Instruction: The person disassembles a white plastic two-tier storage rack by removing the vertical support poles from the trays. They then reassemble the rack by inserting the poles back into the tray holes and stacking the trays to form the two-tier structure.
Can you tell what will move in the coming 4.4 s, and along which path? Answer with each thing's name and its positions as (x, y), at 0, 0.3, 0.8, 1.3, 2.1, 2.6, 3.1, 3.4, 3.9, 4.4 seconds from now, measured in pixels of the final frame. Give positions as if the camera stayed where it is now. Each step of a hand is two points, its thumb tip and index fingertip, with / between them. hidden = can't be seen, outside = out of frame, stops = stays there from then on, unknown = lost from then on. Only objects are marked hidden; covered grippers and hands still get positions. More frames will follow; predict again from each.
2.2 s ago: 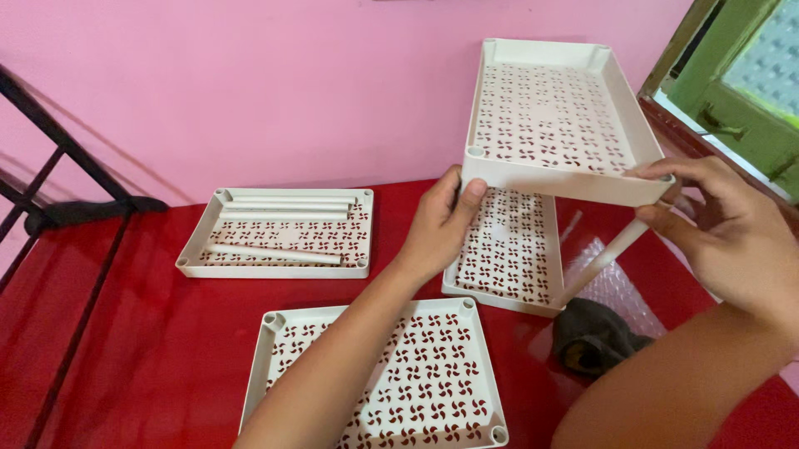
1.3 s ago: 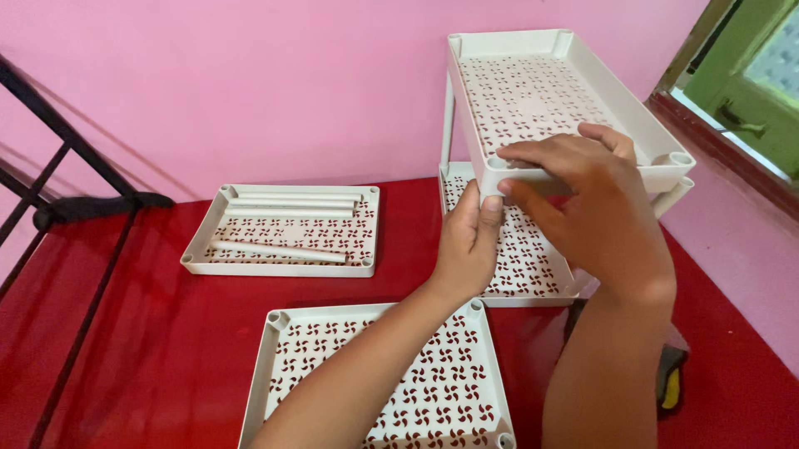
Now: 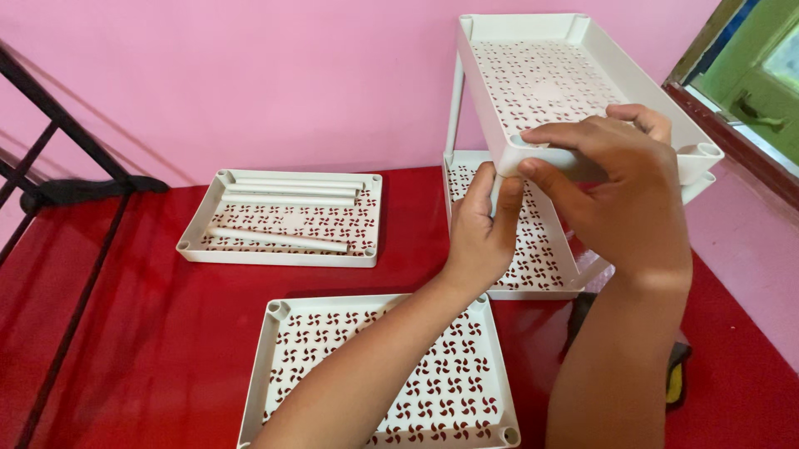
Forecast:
white perforated plastic tray: (564, 94) (565, 94) (569, 93) (569, 95) (585, 103) (595, 104) (575, 96) (575, 93) (545, 106) (518, 122)
white perforated tray with upright poles: (519, 232) (520, 232) (523, 231) (525, 231) (540, 245) (568, 258) (543, 239) (523, 234) (482, 243) (468, 256)
white plastic pole: (693, 190) (694, 190) (600, 265) (600, 267) (688, 224) hidden hidden hidden (674, 213) hidden
white plastic pole: (497, 200) (498, 200) (502, 201) (507, 201) (512, 254) (603, 301) (647, 262) (641, 267) hidden hidden
left hand: (519, 182)/(518, 182) (523, 185)/(520, 186) (522, 191)/(523, 190) (523, 195)/(527, 192) (499, 191)/(513, 203) (415, 176)/(414, 174) (389, 193)/(384, 181) (396, 198)/(388, 174) (392, 192)/(374, 159) (411, 200)/(428, 205)
right hand: (520, 169)/(531, 143) (523, 165)/(531, 142) (528, 166)/(537, 143) (531, 183)/(536, 152) (506, 186)/(511, 145) (587, 219)/(569, 197) (662, 191)/(645, 147) (673, 165)/(653, 130) (548, 135)/(557, 145) (571, 136)/(586, 165)

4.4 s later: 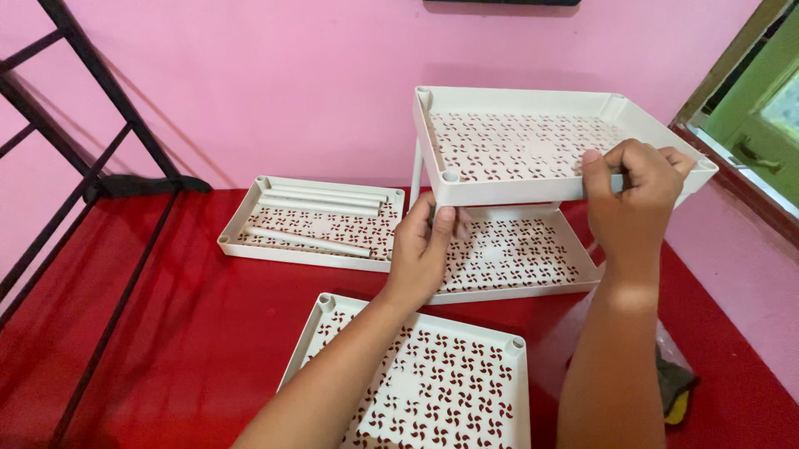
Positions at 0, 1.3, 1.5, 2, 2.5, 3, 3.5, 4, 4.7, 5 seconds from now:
white perforated plastic tray: (543, 146) (477, 181) (466, 173) (498, 172) (554, 207) (529, 167) (460, 203) (408, 305) (433, 348) (449, 369)
white perforated tray with upright poles: (502, 254) (498, 272) (498, 272) (527, 246) stops
left hand: (451, 207)/(463, 214) (460, 207)/(473, 196) (457, 206)/(473, 203) (432, 193)/(448, 176) (408, 159)/(438, 148) (413, 162)/(412, 144) (306, 217)/(326, 196) (284, 283)/(305, 266) (317, 310)/(322, 304) (304, 301)/(310, 289)
right hand: (590, 160)/(603, 185) (496, 172)/(508, 141) (497, 172)/(504, 150) (535, 222)/(552, 176) (442, 245)/(453, 198) (492, 307)/(485, 299) (514, 306)/(516, 295) (527, 274)/(526, 259) (532, 306)/(523, 306) (536, 312)/(527, 311)

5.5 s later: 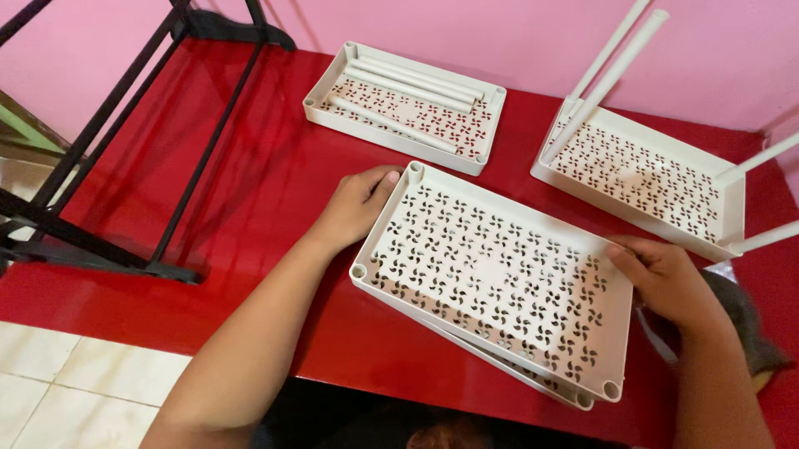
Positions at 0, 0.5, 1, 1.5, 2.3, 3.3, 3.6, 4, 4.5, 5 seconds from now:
white perforated plastic tray: (493, 274) (493, 277) (487, 277) (484, 266) (509, 251) (570, 265) (543, 247) (513, 232) (512, 228) (526, 225)
white perforated tray with upright poles: (639, 177) (639, 177) (639, 177) (639, 177) (639, 177) (639, 177) (639, 177) (639, 177) (639, 177) (644, 147)
white perforated plastic tray: (481, 334) (481, 334) (484, 295) (493, 275) (511, 262) (559, 270) (534, 256) (511, 244) (514, 241) (527, 240)
white plastic pole: (759, 158) (759, 158) (759, 158) (759, 158) (759, 158) (759, 158) (759, 158) (759, 158) (759, 158) outside
white plastic pole: (768, 237) (768, 237) (768, 237) (768, 237) (768, 237) (768, 237) (768, 237) (768, 237) (768, 237) outside
left hand: (396, 174)/(405, 176) (406, 197)/(414, 168) (400, 201)/(413, 159) (393, 195)/(407, 162) (405, 180)/(406, 155) (413, 219)/(427, 158) (436, 206)/(418, 157) (408, 186)/(399, 139) (418, 194)/(414, 153) (436, 219)/(441, 186)
right hand: (612, 254)/(602, 251) (615, 260)/(617, 255) (613, 264)/(610, 255) (620, 234)/(615, 225) (641, 213)/(629, 195) (676, 221)/(672, 207) (663, 216)/(657, 202) (679, 214)/(682, 198) (728, 224)/(782, 210) (704, 226)/(722, 217)

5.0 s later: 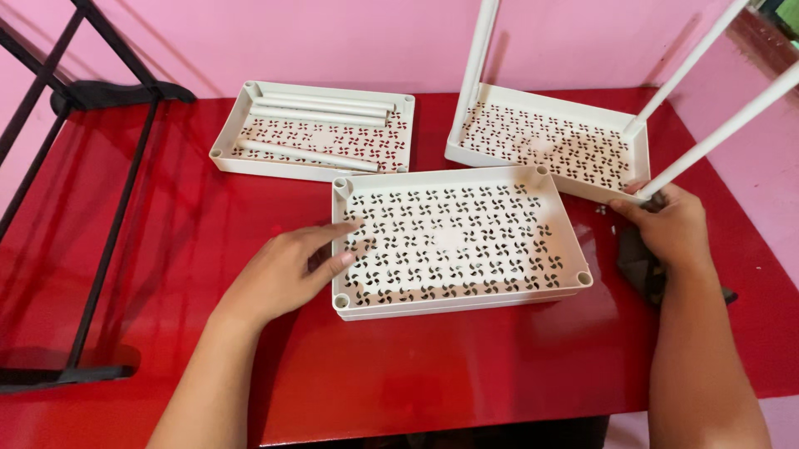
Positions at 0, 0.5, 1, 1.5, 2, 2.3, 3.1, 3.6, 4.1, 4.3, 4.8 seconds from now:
white perforated plastic tray: (452, 239) (463, 242) (510, 230) (554, 236) (549, 191) (570, 180) (576, 127) stops
white perforated tray with upright poles: (549, 143) (571, 124) (523, 144) (435, 175) (361, 137) (359, 139) (412, 195) (418, 224) (416, 248) (411, 248) (374, 254)
white perforated plastic tray: (452, 256) (463, 257) (509, 250) (537, 266) (544, 213) (564, 201) (570, 161) stops
white plastic pole: (687, 65) (715, 75) (665, 47) (580, 51) (452, 30) (445, 34) (565, 78) (588, 119) (548, 119) (544, 117) (485, 95)
white plastic pole: (722, 132) (732, 167) (714, 167) (677, 179) (540, 82) (536, 83) (638, 193) (631, 256) (607, 254) (606, 252) (550, 218)
left hand: (357, 254)/(359, 220) (358, 331)/(362, 273) (401, 287)/(388, 204) (337, 220)/(324, 214) (264, 194)/(252, 196) (265, 193)/(252, 194) (302, 212)/(300, 205) (321, 217)/(318, 218) (313, 307)/(308, 212) (298, 289)/(302, 227) (178, 167)/(209, 174)
right hand: (615, 206)/(628, 195) (638, 197)/(648, 184) (618, 211)/(629, 192) (542, 244)/(552, 214) (556, 244)/(570, 205) (583, 231)/(597, 208) (536, 230)/(543, 177) (538, 223)/(534, 186) (514, 214)/(515, 190) (501, 201)/(510, 190) (443, 182)/(460, 178)

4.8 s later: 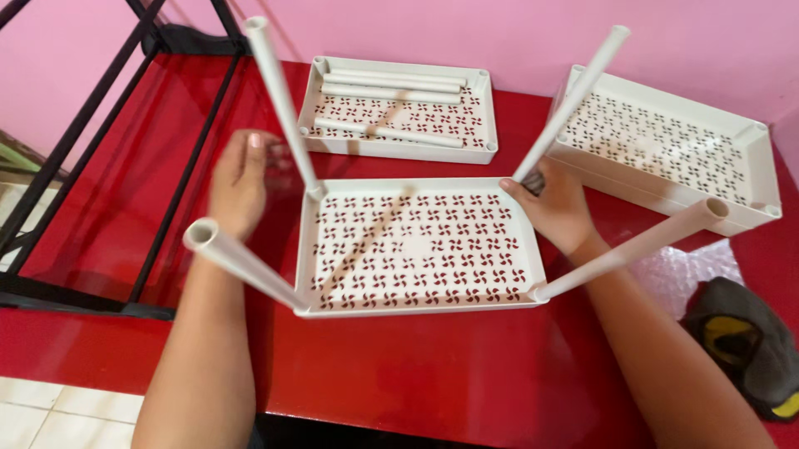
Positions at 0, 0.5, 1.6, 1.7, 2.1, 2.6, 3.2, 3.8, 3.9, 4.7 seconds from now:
white plastic pole: (571, 104) (549, 101) (545, 93) (547, 96) (438, 127) (449, 120) (412, 111) stops
white plastic pole: (630, 249) (635, 267) (622, 270) (623, 270) (624, 268) (627, 286) stops
left hand: (253, 134)/(278, 145) (282, 140)/(322, 158) (286, 140)/(323, 160) (287, 140)/(322, 159) (285, 145)/(320, 159) (299, 143)/(320, 158) (329, 196)/(328, 183) (336, 180)/(329, 168) (336, 180)/(327, 169) (334, 174)/(337, 153)
right hand: (502, 186)/(520, 184) (493, 184)/(514, 185) (500, 175)/(514, 162) (503, 172)/(513, 160) (502, 169)/(502, 149) (511, 154)/(526, 156) (485, 179)/(489, 143) (487, 184)/(487, 153) (487, 184)/(485, 153) (485, 184)/(485, 159)

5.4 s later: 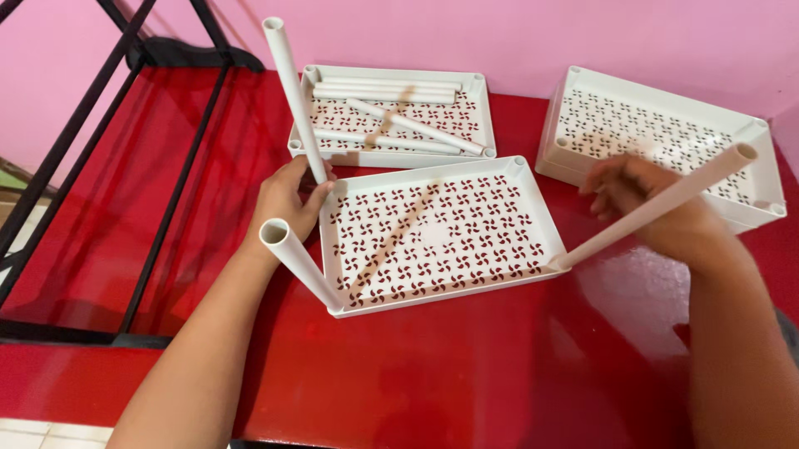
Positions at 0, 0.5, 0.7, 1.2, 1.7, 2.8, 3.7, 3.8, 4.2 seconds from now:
white plastic pole: (655, 207) (654, 200) (657, 200) (661, 206) (663, 204) (667, 197) (671, 200) (673, 204) (670, 212)
left hand: (331, 186)/(323, 169) (334, 185)/(330, 178) stops
right hand: (602, 190)/(592, 183) (555, 265)/(568, 254) (555, 265)/(573, 254) (555, 265)/(568, 259) (557, 266)/(564, 256) (562, 261)/(577, 251) (569, 267)/(568, 253) (571, 271)/(569, 256) (560, 273)/(572, 259)

